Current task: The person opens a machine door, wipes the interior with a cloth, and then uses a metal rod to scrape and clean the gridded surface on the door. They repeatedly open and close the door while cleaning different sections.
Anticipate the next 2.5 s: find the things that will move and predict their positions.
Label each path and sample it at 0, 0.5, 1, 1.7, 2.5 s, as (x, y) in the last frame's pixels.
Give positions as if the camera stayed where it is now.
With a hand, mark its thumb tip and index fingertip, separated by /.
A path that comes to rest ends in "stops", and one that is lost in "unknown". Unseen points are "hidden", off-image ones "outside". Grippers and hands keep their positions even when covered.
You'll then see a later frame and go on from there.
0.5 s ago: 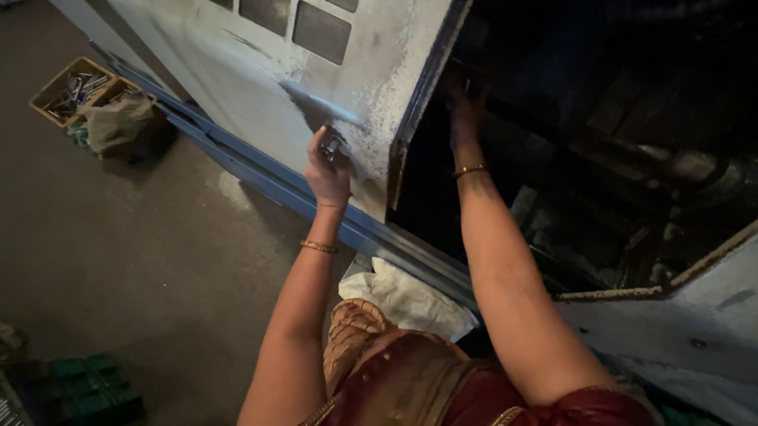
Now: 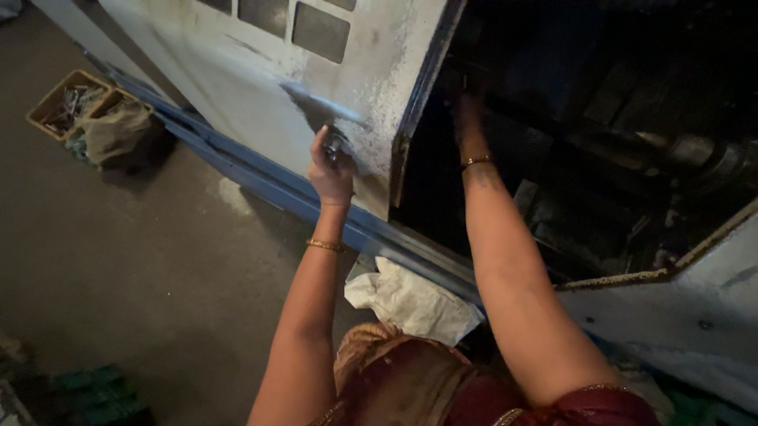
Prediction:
white sliding machine door with gridded window: (275, 73) (278, 65) (281, 53) (295, 55) (369, 91)
short shiny metal rod: (464, 84) (507, 140) (560, 210) outside (624, 344)
left hand: (335, 149)/(320, 126) (347, 145)/(330, 120) (356, 145)/(338, 118) (354, 150)/(343, 133) (417, 205)/(416, 175)
right hand: (451, 74)/(463, 57) (464, 70)/(466, 66) (540, 204)/(544, 215) outside (611, 353)/(634, 332)

